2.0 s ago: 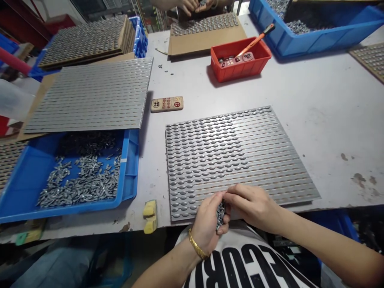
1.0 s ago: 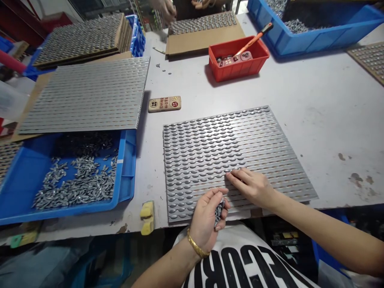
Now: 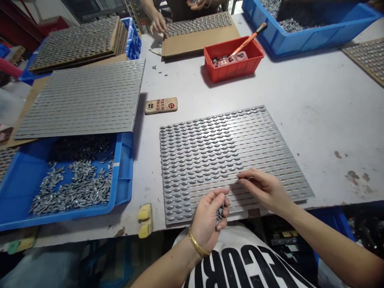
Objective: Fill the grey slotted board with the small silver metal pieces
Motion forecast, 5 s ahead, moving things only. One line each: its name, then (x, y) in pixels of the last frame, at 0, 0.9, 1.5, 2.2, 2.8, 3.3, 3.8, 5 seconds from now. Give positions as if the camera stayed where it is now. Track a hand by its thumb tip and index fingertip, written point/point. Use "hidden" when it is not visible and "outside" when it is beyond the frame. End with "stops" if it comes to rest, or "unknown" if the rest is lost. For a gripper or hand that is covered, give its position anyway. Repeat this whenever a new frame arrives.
handful of small silver metal pieces: (220, 214) (217, 208) (216, 201) (220, 216) (193, 227) (172, 234) (181, 239) (194, 232)
left hand: (225, 194)/(227, 192) (226, 193)/(222, 195) (218, 181)/(224, 187) (224, 196)/(227, 194) (196, 207)/(198, 207) (169, 215)/(174, 206) (186, 218)/(191, 211) (194, 213)/(201, 207)
right hand: (244, 183)/(238, 179) (239, 185)/(232, 181) (251, 186)/(244, 183) (248, 176)/(240, 173) (208, 215)/(196, 209) (201, 196)/(190, 196) (201, 197)/(191, 195) (213, 200)/(204, 196)

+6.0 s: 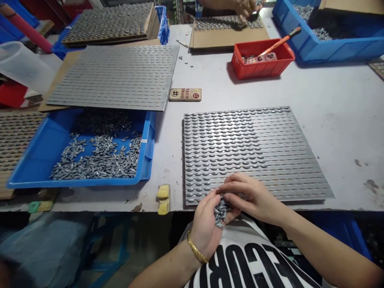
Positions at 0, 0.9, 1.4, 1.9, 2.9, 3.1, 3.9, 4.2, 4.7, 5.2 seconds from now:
handful of small silver metal pieces: (220, 213) (231, 210) (233, 217) (231, 227) (214, 232) (212, 232) (204, 221) (207, 215) (200, 209) (210, 216)
left hand: (221, 195)/(226, 188) (230, 191)/(238, 193) (232, 197)/(243, 199) (233, 208)/(240, 216) (223, 217)/(227, 213) (221, 217)/(226, 213) (214, 207)/(214, 203) (218, 203)/(219, 199) (201, 194)/(207, 188) (218, 200)/(221, 199)
right hand: (230, 193)/(220, 190) (246, 184)/(241, 185) (238, 178)/(230, 176) (228, 187)/(221, 182) (221, 184)/(218, 187) (220, 184)/(216, 185) (219, 184)/(215, 184) (226, 208)/(221, 208) (239, 190)/(233, 189) (227, 181)/(223, 180)

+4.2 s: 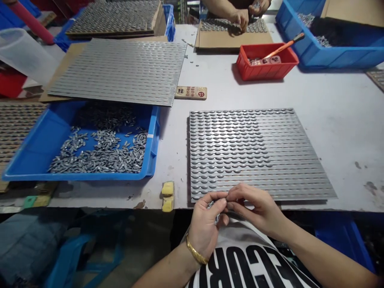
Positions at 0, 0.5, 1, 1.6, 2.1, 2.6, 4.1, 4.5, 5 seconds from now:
handful of small silver metal pieces: (215, 211) (207, 206) (217, 213) (217, 206) (228, 211) (228, 209) (212, 228) (213, 224) (209, 214)
left hand: (227, 199)/(226, 196) (209, 190)/(214, 184) (226, 196)/(228, 196) (229, 195)/(226, 195) (226, 193)/(229, 190) (221, 188)/(234, 188) (218, 207)/(224, 211) (219, 209)/(223, 205) (222, 208)/(219, 205)
right hand: (235, 205)/(230, 204) (247, 187)/(241, 186) (233, 178)/(229, 178) (239, 193)/(233, 191) (248, 182)/(238, 179) (245, 188)/(235, 182) (226, 183)/(222, 182) (227, 183)/(223, 184) (228, 189)/(222, 186)

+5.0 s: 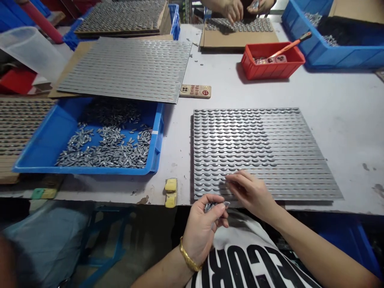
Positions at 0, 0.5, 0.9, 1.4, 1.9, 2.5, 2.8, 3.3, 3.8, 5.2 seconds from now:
handful of small silver metal pieces: (212, 210) (217, 205) (219, 214) (223, 218) (224, 215) (228, 205) (236, 214) (221, 216) (231, 218) (213, 218)
left hand: (225, 204)/(222, 201) (231, 201)/(229, 194) (220, 199)/(221, 198) (224, 200)/(231, 201) (234, 204)/(236, 204) (240, 197)/(238, 198) (235, 192)/(244, 193) (223, 199)/(226, 195) (238, 202)/(245, 203) (226, 212)/(223, 209)
right hand: (231, 186)/(225, 183) (244, 207)/(229, 198) (248, 188)/(244, 188) (238, 181)/(233, 182) (238, 181)/(232, 182) (250, 205)/(240, 196) (257, 197)/(248, 188) (250, 184)/(240, 181) (246, 204)/(234, 197) (236, 200)/(227, 193)

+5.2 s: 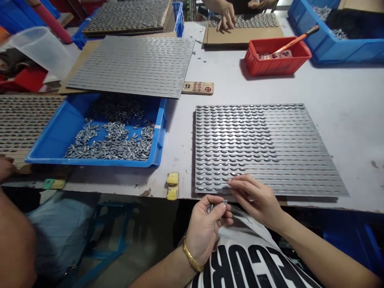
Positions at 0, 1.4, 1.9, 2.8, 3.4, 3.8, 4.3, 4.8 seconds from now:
handful of small silver metal pieces: (212, 210) (227, 218) (223, 213) (223, 219) (227, 221) (228, 221) (224, 223) (205, 219)
left hand: (225, 204)/(222, 201) (232, 209)/(235, 200) (221, 196)/(229, 192) (228, 210)/(231, 203) (229, 205)/(234, 202) (231, 203)/(237, 201) (234, 202)/(231, 207) (207, 205)/(212, 200)
right hand: (236, 193)/(227, 186) (241, 184)/(231, 181) (243, 187)/(232, 181) (252, 184)/(246, 183) (248, 182)/(242, 183) (249, 181)/(242, 181) (241, 209)/(234, 205) (243, 194)/(233, 189)

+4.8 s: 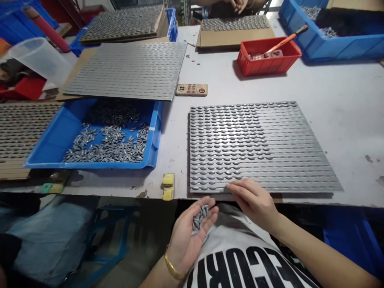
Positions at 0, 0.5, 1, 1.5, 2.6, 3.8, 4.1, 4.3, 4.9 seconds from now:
handful of small silver metal pieces: (200, 218) (210, 219) (211, 216) (219, 214) (215, 210) (225, 211) (221, 210) (219, 211) (217, 217)
left hand: (201, 205)/(207, 199) (212, 207)/(214, 206) (212, 204)/(217, 200) (220, 203)/(221, 202) (226, 204)/(223, 202) (233, 203)/(231, 199) (230, 202)/(226, 201) (227, 201)/(224, 205) (222, 206)/(224, 201)
right hand: (236, 193)/(226, 188) (230, 189)/(219, 186) (229, 188)/(220, 186) (231, 210)/(222, 209) (233, 185)/(229, 185) (244, 184)/(239, 184) (245, 185)/(238, 183) (242, 201)/(235, 195) (236, 203)/(227, 197)

